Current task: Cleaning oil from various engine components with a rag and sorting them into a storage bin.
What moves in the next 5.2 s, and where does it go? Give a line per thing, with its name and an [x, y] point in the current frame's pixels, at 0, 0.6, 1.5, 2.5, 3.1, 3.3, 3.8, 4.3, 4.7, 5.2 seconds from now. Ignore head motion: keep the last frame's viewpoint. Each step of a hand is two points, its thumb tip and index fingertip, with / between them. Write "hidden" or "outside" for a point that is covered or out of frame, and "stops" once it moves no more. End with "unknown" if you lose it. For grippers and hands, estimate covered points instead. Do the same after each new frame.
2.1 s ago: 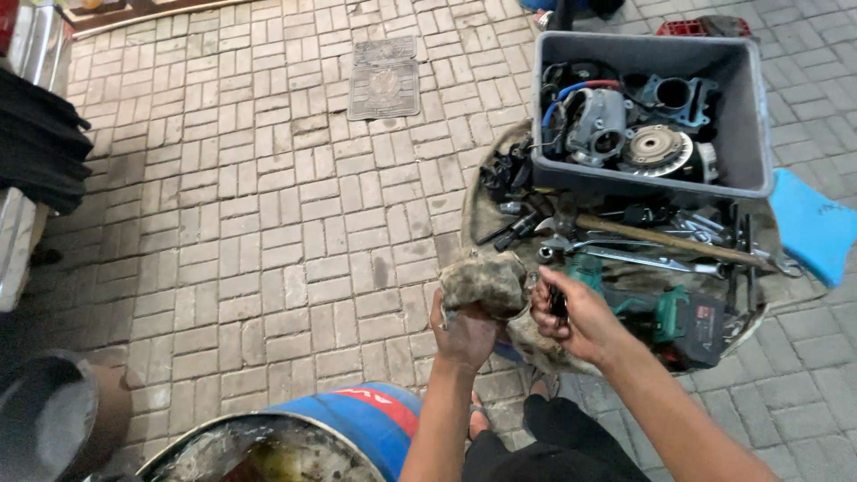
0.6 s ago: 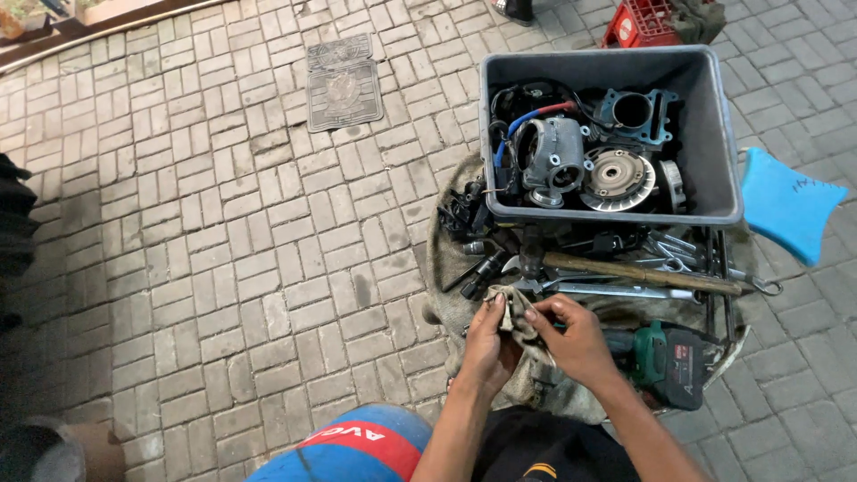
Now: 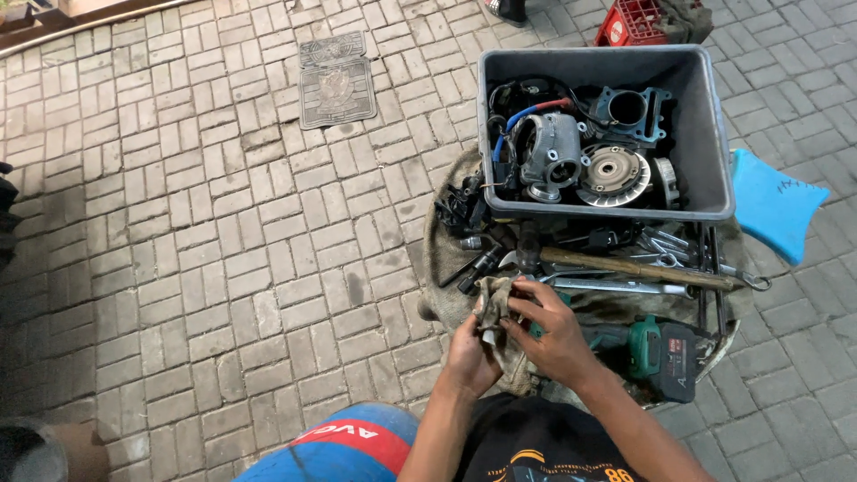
small oily rag: [497, 311] [512, 338] [517, 339] [529, 342] [513, 340] [494, 334] [494, 330] [500, 320] [498, 327] [407, 355]
handful of steel bolts: [490, 335] [501, 328] [525, 332] [496, 333] [489, 340] [491, 352] [500, 349] [510, 345] [517, 343] [498, 332]
left hand: [482, 284]/[517, 287] [502, 323]/[505, 313] [484, 308]/[500, 320] [483, 314]/[502, 317] [475, 319]/[493, 319] [467, 329]/[486, 325] [475, 334]/[495, 318] [516, 336]/[492, 308] [486, 331]/[489, 303] [369, 361]/[383, 339]
right hand: [505, 317]/[506, 302] [504, 314]/[511, 315] [543, 301]/[537, 308] [537, 297]/[531, 305] [516, 327]/[537, 304] [501, 358]/[503, 344] [498, 347]/[494, 333] [518, 303]/[501, 311] [520, 302]/[500, 321] [504, 322]/[497, 319]

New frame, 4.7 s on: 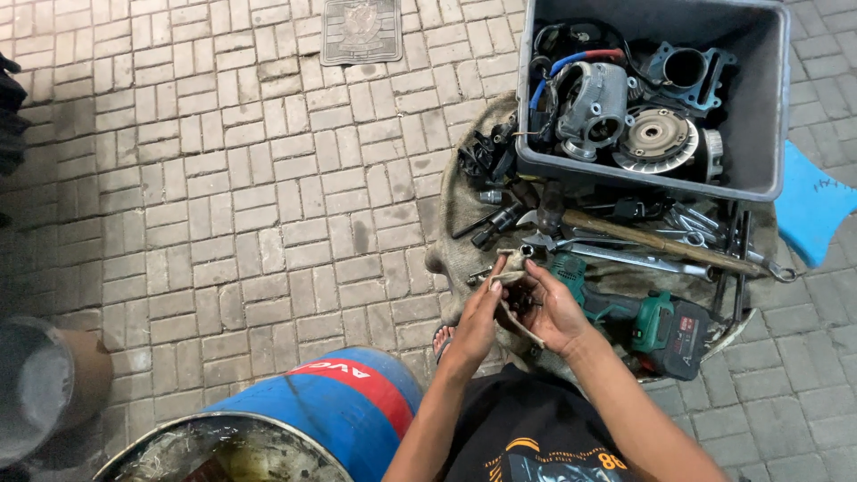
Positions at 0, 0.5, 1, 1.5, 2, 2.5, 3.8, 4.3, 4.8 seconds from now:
small oily rag: [510, 281] [412, 300] [398, 328] [415, 362] [534, 451] outside outside outside outside
handful of steel bolts: [524, 303] [505, 289] stops
left hand: [497, 284]/[503, 257] [374, 300]/[389, 281] [368, 330]/[383, 313] [412, 364]/[414, 355] [527, 463]/[532, 447] outside outside outside outside
right hand: [534, 261]/[510, 278] [514, 279]/[507, 276] [511, 292]/[507, 288] [515, 303]/[525, 302] [521, 454]/[554, 449] outside outside outside outside

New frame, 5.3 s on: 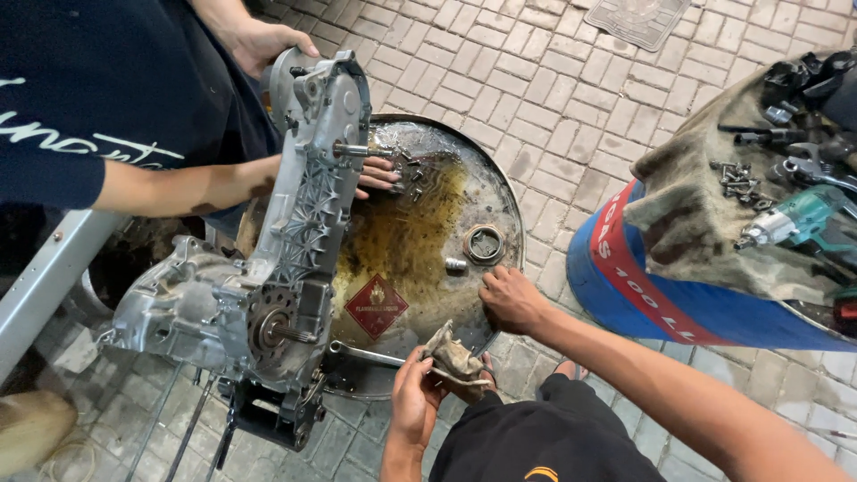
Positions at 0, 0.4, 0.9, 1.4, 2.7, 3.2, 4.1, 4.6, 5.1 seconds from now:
small oily rag: [454, 360] [451, 360] [455, 357] [460, 332] [436, 260] [459, 253] [456, 248] [503, 296] [477, 322]
handful of oily nuts and bolts: hidden hidden hidden hidden hidden hidden [504, 189] [465, 197] [460, 206]
left hand: [425, 358]/[429, 343] [422, 360]/[433, 344] [426, 354]/[437, 339] [435, 331]/[428, 317] [421, 258]/[420, 252] [479, 223]/[474, 230] [462, 213]/[461, 210] [500, 286]/[495, 288] [452, 206]/[449, 202]
right hand: [490, 302]/[489, 291] [491, 298]/[491, 293] [482, 303]/[489, 291] [477, 301]/[499, 302] [504, 289]/[513, 285] [502, 293]/[507, 294] [490, 189]/[504, 187] [461, 215]/[458, 188] [467, 209]/[477, 200]

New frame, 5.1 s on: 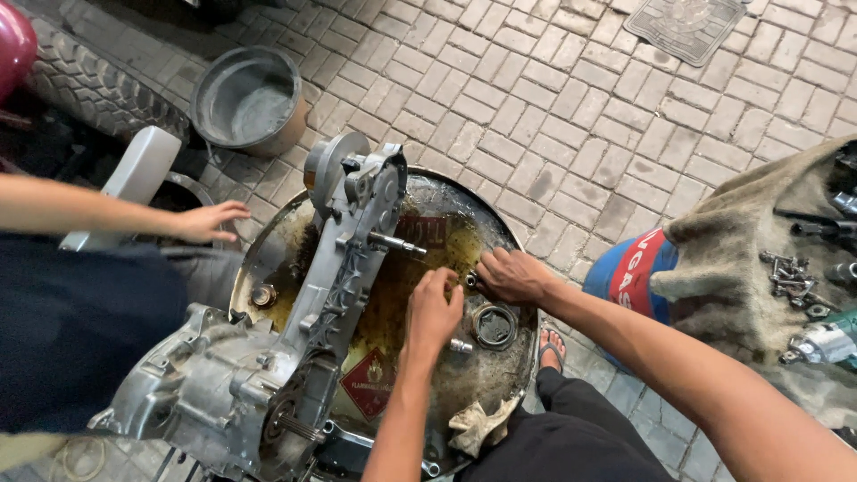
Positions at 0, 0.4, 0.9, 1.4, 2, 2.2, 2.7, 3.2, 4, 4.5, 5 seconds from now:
handful of oily nuts and bolts: [473, 278] [479, 280] [466, 272] [515, 288] [702, 300] [774, 305] [784, 252] [797, 260] stops
large stained beige cloth: [770, 288] [770, 288] [770, 288] [770, 288] [770, 288] [770, 288] [770, 288] [770, 288] [838, 324] [846, 309] outside
left hand: [463, 293]/[460, 286] [474, 289]/[473, 281] [446, 263]/[460, 260] [482, 279]/[478, 280] [722, 334]/[728, 323] [718, 313]/[727, 296] [627, 350]/[623, 347] [795, 256]/[783, 238] [654, 297]/[655, 298] [701, 278]/[706, 280] [720, 279]/[728, 287]
right hand: [481, 283]/[492, 273] [496, 288]/[498, 284] [489, 279]/[501, 278] [511, 265]/[506, 284] [684, 292]/[676, 291] [791, 278]/[782, 293] [788, 252]/[792, 237] [828, 254]/[833, 253] [762, 287]/[772, 282] [732, 237]/[733, 243] [769, 273]/[770, 284]

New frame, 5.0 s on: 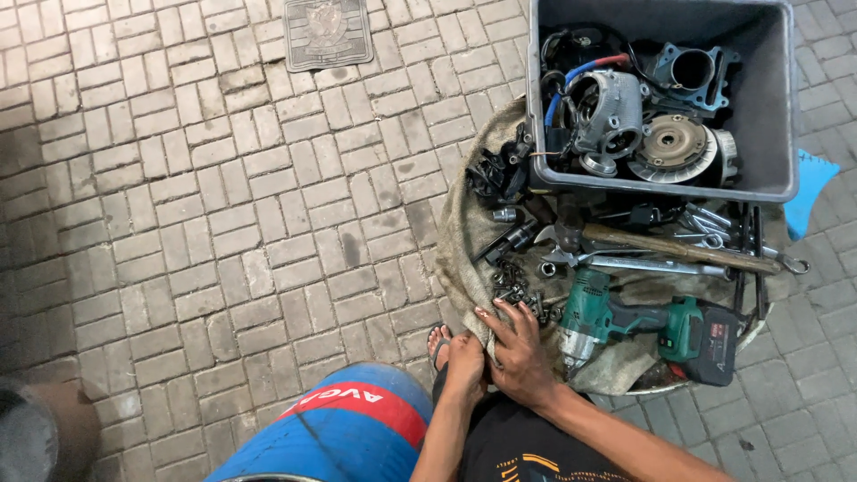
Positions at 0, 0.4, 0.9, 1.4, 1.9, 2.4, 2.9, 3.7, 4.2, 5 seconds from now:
left hand: [482, 329]/[491, 335] [469, 327]/[476, 339] [471, 326]/[479, 331] [469, 332]/[458, 317] [474, 334]/[475, 330] [472, 322]/[477, 328] [477, 342]/[479, 339] [479, 350]/[476, 337] [480, 340]/[476, 332] [479, 330]/[476, 328]
right hand: [489, 349]/[498, 355] [466, 403]/[473, 324] [490, 386]/[492, 344] [502, 283]/[507, 286] [482, 341]/[482, 335] [482, 366]/[489, 357] [486, 367]/[496, 370] [489, 363]/[495, 357] [499, 354]/[508, 358] [490, 350]/[496, 357]

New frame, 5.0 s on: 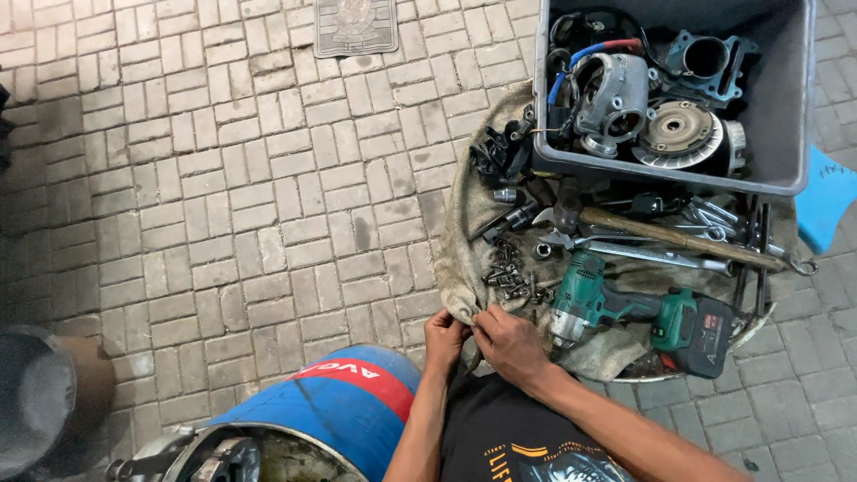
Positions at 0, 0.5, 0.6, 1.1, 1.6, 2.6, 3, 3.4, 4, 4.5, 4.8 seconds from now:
right hand: [475, 323]/[481, 330] [479, 323]/[470, 310] [477, 324]/[471, 308] [517, 275]/[524, 260] [492, 264]/[502, 268] [456, 342]/[483, 345] [479, 328]/[482, 324] [472, 322]/[461, 308] [471, 320]/[487, 338] [472, 315]/[473, 315] [456, 342]/[467, 328]

